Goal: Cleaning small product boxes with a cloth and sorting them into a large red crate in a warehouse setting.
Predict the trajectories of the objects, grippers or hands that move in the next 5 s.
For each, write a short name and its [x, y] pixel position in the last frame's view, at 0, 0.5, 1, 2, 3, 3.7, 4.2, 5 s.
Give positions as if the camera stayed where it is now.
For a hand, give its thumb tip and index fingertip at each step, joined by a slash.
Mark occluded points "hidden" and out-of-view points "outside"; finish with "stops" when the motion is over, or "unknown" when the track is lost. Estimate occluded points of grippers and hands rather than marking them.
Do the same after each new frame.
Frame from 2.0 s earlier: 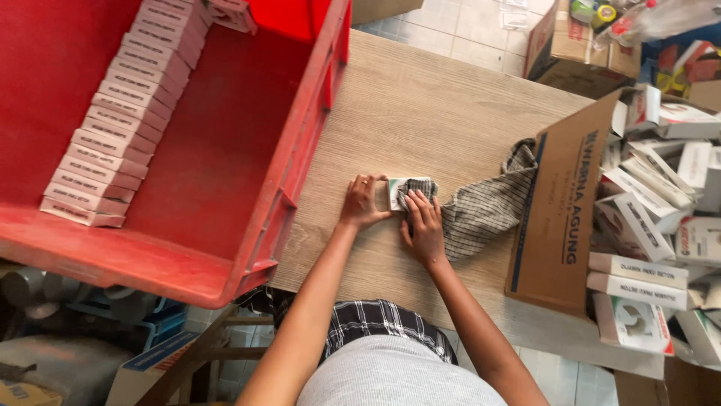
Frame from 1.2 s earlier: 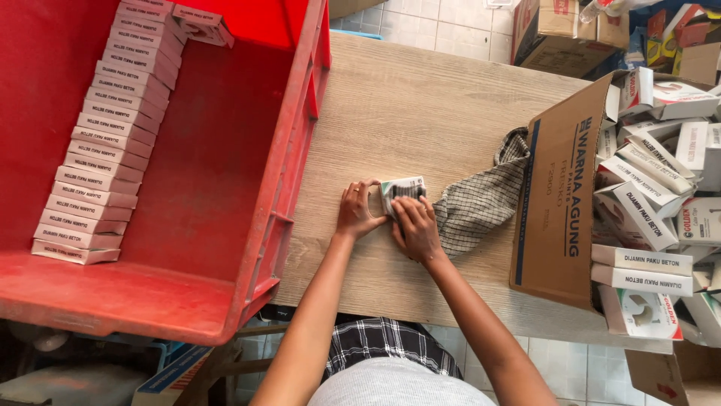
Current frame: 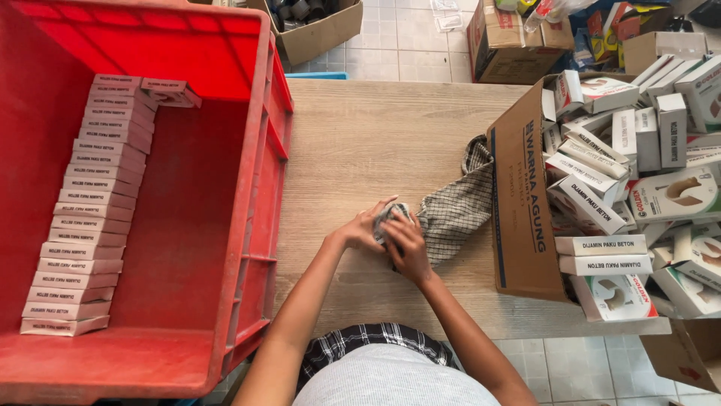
checkered cloth: [453, 211] [452, 208] [453, 207] [447, 199] [446, 204] [433, 202] [437, 201] [437, 193]
small white product box: [389, 223] [388, 226] [368, 217] [363, 221] [361, 215] [366, 215] [357, 227] [362, 227]
left hand: [387, 254]/[396, 195] [385, 256]/[392, 198] [371, 237]/[354, 185] [360, 247]/[340, 204] [366, 243]/[363, 182] [377, 231]/[357, 185] [360, 252]/[352, 203] [362, 252]/[347, 208]
right hand: [384, 237]/[379, 224] [386, 246]/[376, 233] [386, 218]/[380, 203] [365, 220]/[370, 194] [373, 240]/[364, 223] [383, 250]/[380, 241] [359, 241]/[354, 221] [372, 204]/[362, 198]

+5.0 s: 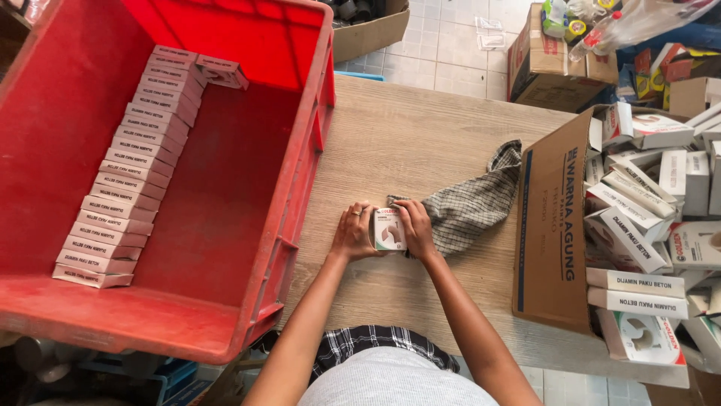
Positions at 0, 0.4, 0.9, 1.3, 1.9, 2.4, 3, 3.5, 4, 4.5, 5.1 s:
checkered cloth: [467, 206] [470, 241] [473, 240] [482, 232] [484, 240] [481, 243] [496, 238] [471, 229] stops
small white product box: [389, 229] [390, 230] [391, 225] [399, 227] [400, 222] [394, 222] [397, 223] [396, 221] [366, 159] [173, 31] [191, 71]
left hand: [384, 254]/[376, 208] [386, 256]/[377, 211] [392, 252]/[374, 209] [395, 252]/[390, 195] [396, 241]/[391, 205] [394, 241]/[387, 206] [396, 242]/[388, 207] [380, 205]/[382, 216] [358, 194]/[318, 154] [17, 55]/[72, 23] [109, 48]/[139, 55]
right hand: [402, 208]/[393, 200] [395, 257]/[407, 232] [395, 261]/[416, 234] [427, 221]/[430, 202] [438, 228]/[434, 214] [397, 245]/[412, 221] [434, 242]/[447, 225] [409, 222]/[423, 210] [394, 194]/[402, 159] [221, 69]/[211, 26] [220, 26]/[211, 55]

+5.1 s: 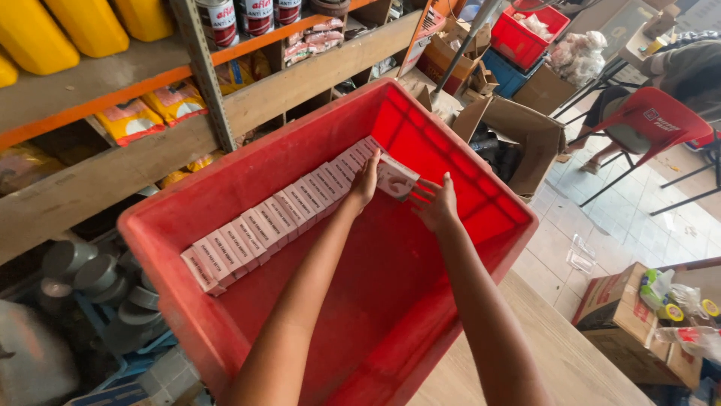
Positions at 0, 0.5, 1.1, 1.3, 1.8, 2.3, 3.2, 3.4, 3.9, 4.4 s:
left hand: [379, 149]/[380, 153] [385, 167]/[383, 171] [389, 181]/[386, 181] [389, 181]/[385, 181] [400, 214]/[387, 204] [382, 200]/[382, 198] outside outside outside outside
right hand: [449, 172]/[419, 178] [441, 193]/[414, 199] [438, 187]/[407, 194] [437, 189]/[410, 197] [401, 183]/[398, 183] outside/[427, 377] outside outside outside outside

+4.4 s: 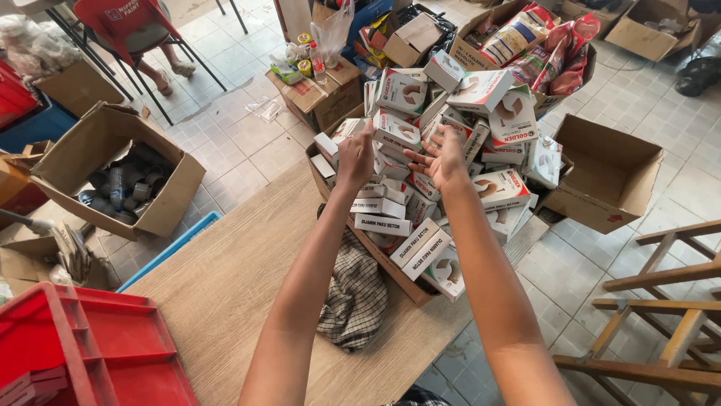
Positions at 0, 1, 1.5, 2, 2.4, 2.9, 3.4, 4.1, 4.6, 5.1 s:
checkered cloth: [354, 295] [354, 295] [354, 295] [354, 295] [354, 295] [354, 295] [350, 286] [322, 308] [321, 304] [323, 302]
small white product box: [397, 131] [324, 182] [243, 282] [266, 346] [279, 337] [284, 346] stops
left hand: [372, 123]/[383, 135] [277, 226]/[296, 209] [224, 358]/[221, 329] [266, 391]/[271, 371] [259, 372]/[265, 358] [244, 337]/[272, 331] [286, 386]/[249, 343] [288, 382]/[258, 342] stops
right hand: [440, 124]/[435, 137] [369, 199]/[358, 177] [268, 263]/[251, 253] [247, 326]/[245, 331] [282, 322]/[279, 319] [302, 377]/[292, 372] [311, 312]/[300, 302] [271, 370]/[254, 362] [264, 373]/[257, 348] [287, 383]/[268, 371]

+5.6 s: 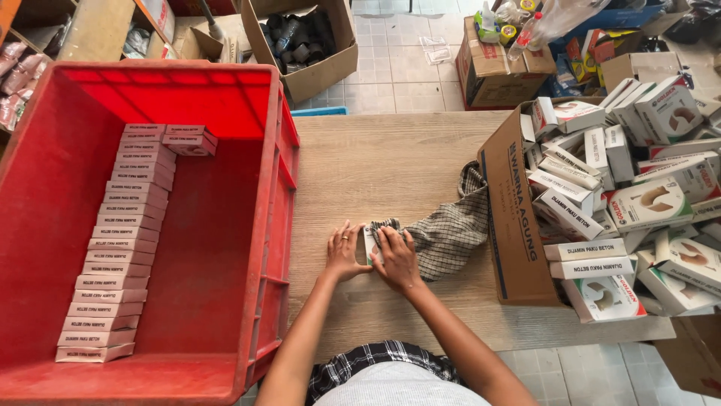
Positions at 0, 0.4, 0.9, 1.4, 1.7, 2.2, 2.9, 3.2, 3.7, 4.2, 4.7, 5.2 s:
checkered cloth: [451, 231] [449, 231] [444, 232] [438, 231] [441, 229] [435, 234] [437, 231] [437, 231] [439, 231] [435, 237] stops
right hand: [369, 254]/[378, 231] [376, 262]/[383, 237] [367, 264]/[371, 237] [361, 268]/[360, 241] [389, 264]/[387, 238] [368, 285]/[364, 260] [366, 254]/[379, 228] [364, 258]/[374, 229] [368, 259]/[374, 233] [388, 267]/[384, 259] [370, 253]/[368, 231] [368, 248]/[368, 226]

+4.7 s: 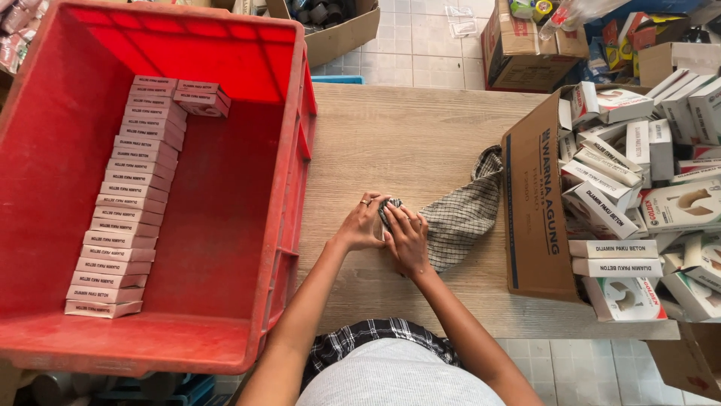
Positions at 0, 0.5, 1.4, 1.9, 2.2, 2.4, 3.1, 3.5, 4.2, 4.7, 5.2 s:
left hand: [384, 245]/[391, 198] [383, 248]/[383, 200] [385, 249]/[383, 200] [390, 249]/[404, 200] [387, 250]/[391, 203] [386, 251]/[386, 203] [382, 251]/[382, 204] stops
right hand: [385, 231]/[385, 208] [383, 226]/[385, 203] [385, 224]/[389, 202] [393, 247]/[393, 230] [397, 227]/[403, 205] [397, 258]/[398, 234] [386, 239]/[392, 211] [400, 256]/[400, 234] [400, 252]/[401, 231] [389, 236]/[394, 212] [380, 249]/[382, 223]

